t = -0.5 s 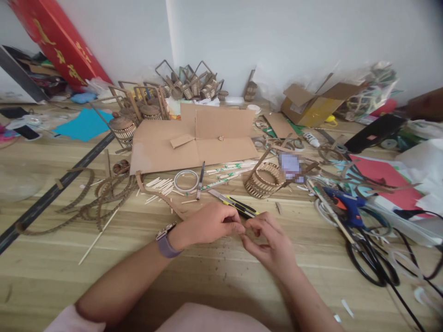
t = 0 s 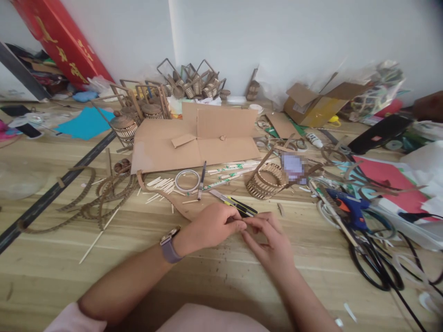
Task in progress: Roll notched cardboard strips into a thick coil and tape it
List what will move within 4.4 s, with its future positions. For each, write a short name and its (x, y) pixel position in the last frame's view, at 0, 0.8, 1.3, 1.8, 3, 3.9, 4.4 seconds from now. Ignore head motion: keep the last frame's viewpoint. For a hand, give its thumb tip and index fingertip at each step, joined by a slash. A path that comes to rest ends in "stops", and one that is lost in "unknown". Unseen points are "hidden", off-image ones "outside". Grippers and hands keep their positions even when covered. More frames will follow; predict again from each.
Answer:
left hand: (245, 225)/(241, 231) (257, 230)/(247, 238) (251, 232)/(244, 236) (260, 232)/(245, 239) (247, 226)/(241, 231) (256, 228)/(244, 233) (253, 232)/(245, 236)

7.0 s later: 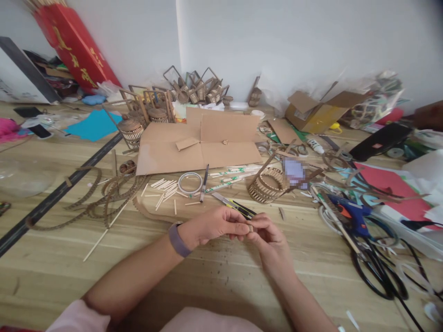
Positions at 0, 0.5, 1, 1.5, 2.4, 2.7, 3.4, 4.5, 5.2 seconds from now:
left hand: (257, 231)/(247, 235) (249, 231)/(245, 235) (256, 232)/(247, 236) (248, 231)/(245, 235) (249, 230)/(240, 235) (243, 228)/(245, 220) (260, 234)/(246, 239) (259, 234)/(248, 238) (254, 229)/(245, 237)

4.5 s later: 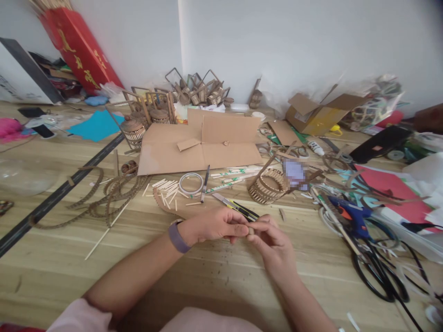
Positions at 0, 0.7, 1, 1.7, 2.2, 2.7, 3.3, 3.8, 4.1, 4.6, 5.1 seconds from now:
left hand: (260, 234)/(249, 239) (255, 229)/(246, 238) (258, 231)/(249, 240) (252, 228)/(243, 235) (257, 228)/(247, 238) (249, 230)/(248, 232) (257, 232)/(247, 241) (254, 223)/(233, 236) (256, 221)/(232, 234) (256, 221)/(238, 234) (252, 224)/(237, 237)

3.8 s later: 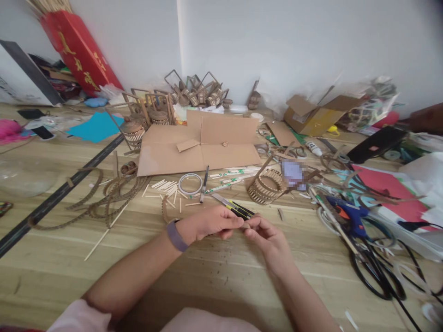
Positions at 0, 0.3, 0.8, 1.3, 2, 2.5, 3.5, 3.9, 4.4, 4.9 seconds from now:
left hand: (252, 222)/(232, 236) (254, 220)/(230, 233) (255, 221)/(237, 234) (251, 224)/(236, 236) (259, 229)/(246, 239) (256, 225)/(241, 235) (257, 225)/(243, 235) (257, 231)/(244, 238) (259, 231)/(245, 238) (254, 228)/(240, 235)

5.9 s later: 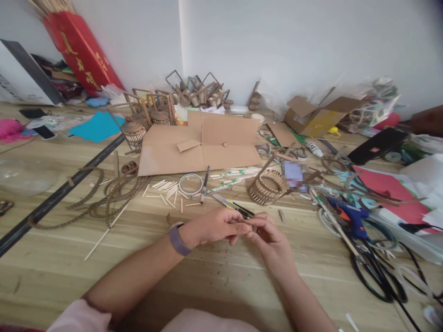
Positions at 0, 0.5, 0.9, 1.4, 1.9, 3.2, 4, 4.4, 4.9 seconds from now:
left hand: (255, 229)/(242, 235) (257, 232)/(245, 236) (257, 232)/(251, 241) (250, 228)/(239, 236) (247, 231)/(234, 235) (246, 233)/(240, 239) (258, 234)/(241, 238) (257, 235)/(248, 243) (256, 236)/(245, 244)
right hand: (246, 230)/(243, 224) (247, 231)/(245, 227) (250, 233)/(247, 230) (245, 228)/(243, 222) (243, 230)/(237, 224) (243, 233)/(240, 229) (246, 237)/(244, 229) (251, 239)/(247, 231) (251, 239)/(245, 230)

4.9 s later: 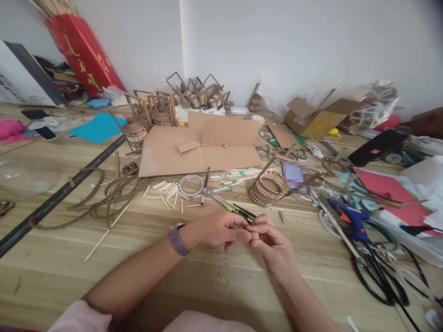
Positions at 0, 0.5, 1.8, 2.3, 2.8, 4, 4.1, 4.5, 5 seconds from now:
left hand: (257, 237)/(246, 246) (247, 235)/(239, 239) (258, 236)/(246, 247) (247, 235)/(236, 242) (252, 237)/(238, 242) (257, 236)/(242, 243) (257, 238)/(245, 246) (257, 240)/(250, 251) (257, 233)/(242, 245)
right hand: (252, 241)/(245, 231) (243, 233)/(238, 229) (246, 240)/(244, 232) (245, 233)/(237, 229) (241, 236)/(238, 233) (244, 237)/(243, 235) (246, 241)/(246, 236) (250, 244)/(248, 237) (248, 238)/(247, 233)

